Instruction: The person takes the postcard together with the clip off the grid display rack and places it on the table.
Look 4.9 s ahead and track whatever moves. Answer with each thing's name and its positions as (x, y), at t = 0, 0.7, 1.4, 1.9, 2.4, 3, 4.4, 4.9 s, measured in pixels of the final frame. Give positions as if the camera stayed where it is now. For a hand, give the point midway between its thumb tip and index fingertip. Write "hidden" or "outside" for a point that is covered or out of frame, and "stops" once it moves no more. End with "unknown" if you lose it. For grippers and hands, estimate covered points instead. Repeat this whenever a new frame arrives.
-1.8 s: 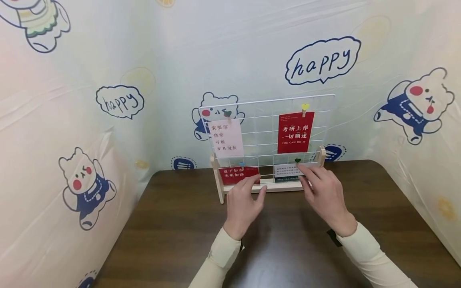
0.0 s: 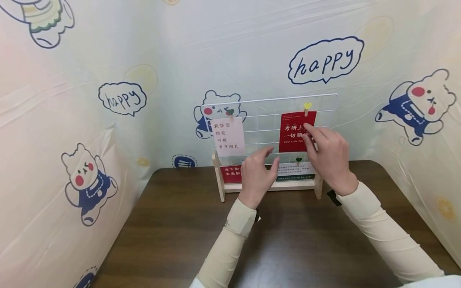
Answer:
red portrait postcard: (296, 132) (296, 132) (296, 132) (296, 132) (298, 133) (297, 132) (296, 153) (296, 164)
yellow heart clip: (308, 108) (308, 108) (308, 107) (307, 108) (308, 108) (307, 108) (317, 119) (316, 132)
left hand: (271, 153) (275, 144) (278, 137) (279, 135) (278, 131) (277, 132) (276, 152) (275, 163)
right hand: (298, 131) (299, 112) (301, 103) (300, 104) (301, 104) (302, 102) (311, 116) (310, 130)

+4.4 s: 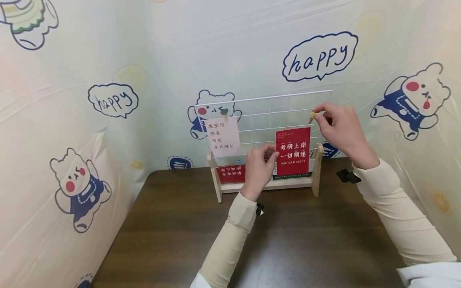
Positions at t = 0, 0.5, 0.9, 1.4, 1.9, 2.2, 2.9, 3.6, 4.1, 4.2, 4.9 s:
red portrait postcard: (292, 151) (292, 163) (294, 174) (302, 183) (303, 191) (303, 196) (304, 203) (306, 206) (308, 209) stops
yellow heart clip: (313, 117) (312, 130) (312, 142) (325, 147) (337, 154) (341, 162) (344, 180) (344, 183) stops
left hand: (272, 151) (271, 162) (274, 171) (281, 180) (284, 188) (283, 192) (283, 200) (284, 207) (285, 209) (285, 210) (279, 199)
right hand: (306, 113) (306, 128) (305, 140) (321, 144) (334, 152) (338, 160) (340, 179) (340, 183) (339, 184) (340, 184) (334, 178)

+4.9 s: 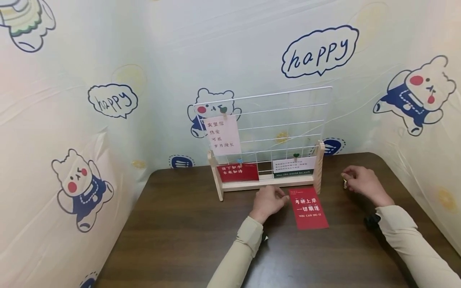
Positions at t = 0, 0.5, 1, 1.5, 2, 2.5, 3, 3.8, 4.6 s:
left hand: (280, 197) (263, 176) (243, 163) (224, 151) (210, 143) (204, 143) (203, 142) (204, 142) (204, 146)
right hand: (336, 175) (315, 167) (289, 155) (269, 141) (251, 131) (233, 123) (223, 114) (217, 112) (214, 109)

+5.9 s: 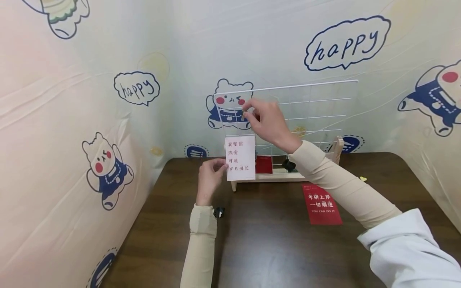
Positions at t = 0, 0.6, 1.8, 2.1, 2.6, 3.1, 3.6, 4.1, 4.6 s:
pale pink postcard with red writing: (241, 158) (243, 174) (246, 191) (246, 193) (248, 196) (247, 199) stops
dark green heart clip: (243, 113) (250, 140) (291, 169) (307, 178) (342, 189) (350, 189) stops
left hand: (220, 164) (224, 179) (228, 194) (227, 197) (228, 199) (228, 202) (229, 204) stops
right hand: (236, 112) (242, 139) (287, 169) (303, 177) (338, 186) (345, 186) (343, 185) (341, 185) (342, 181)

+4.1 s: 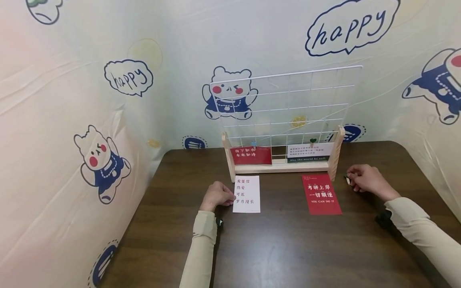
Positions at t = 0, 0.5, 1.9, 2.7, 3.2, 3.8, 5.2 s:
left hand: (228, 198) (226, 198) (230, 161) (228, 158) (227, 158) (231, 153) (233, 154)
right hand: (341, 176) (342, 172) (289, 146) (252, 144) (242, 144) stops

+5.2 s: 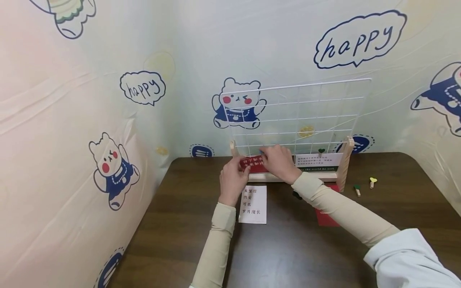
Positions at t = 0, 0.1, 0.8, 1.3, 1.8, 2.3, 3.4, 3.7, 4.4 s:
red landscape postcard: (256, 165) (256, 165) (257, 167) (257, 168) (258, 168) (257, 168) (259, 170) (262, 171) (270, 175)
light blue heart clip: (261, 152) (261, 152) (262, 153) (261, 153) (262, 152) (262, 153) (266, 151) (275, 150) (295, 148)
left hand: (241, 162) (239, 162) (236, 165) (236, 164) (235, 167) (234, 166) (235, 167) (237, 168) (244, 171)
right hand: (254, 152) (255, 152) (255, 152) (255, 154) (255, 153) (255, 153) (259, 150) (267, 149) (288, 147)

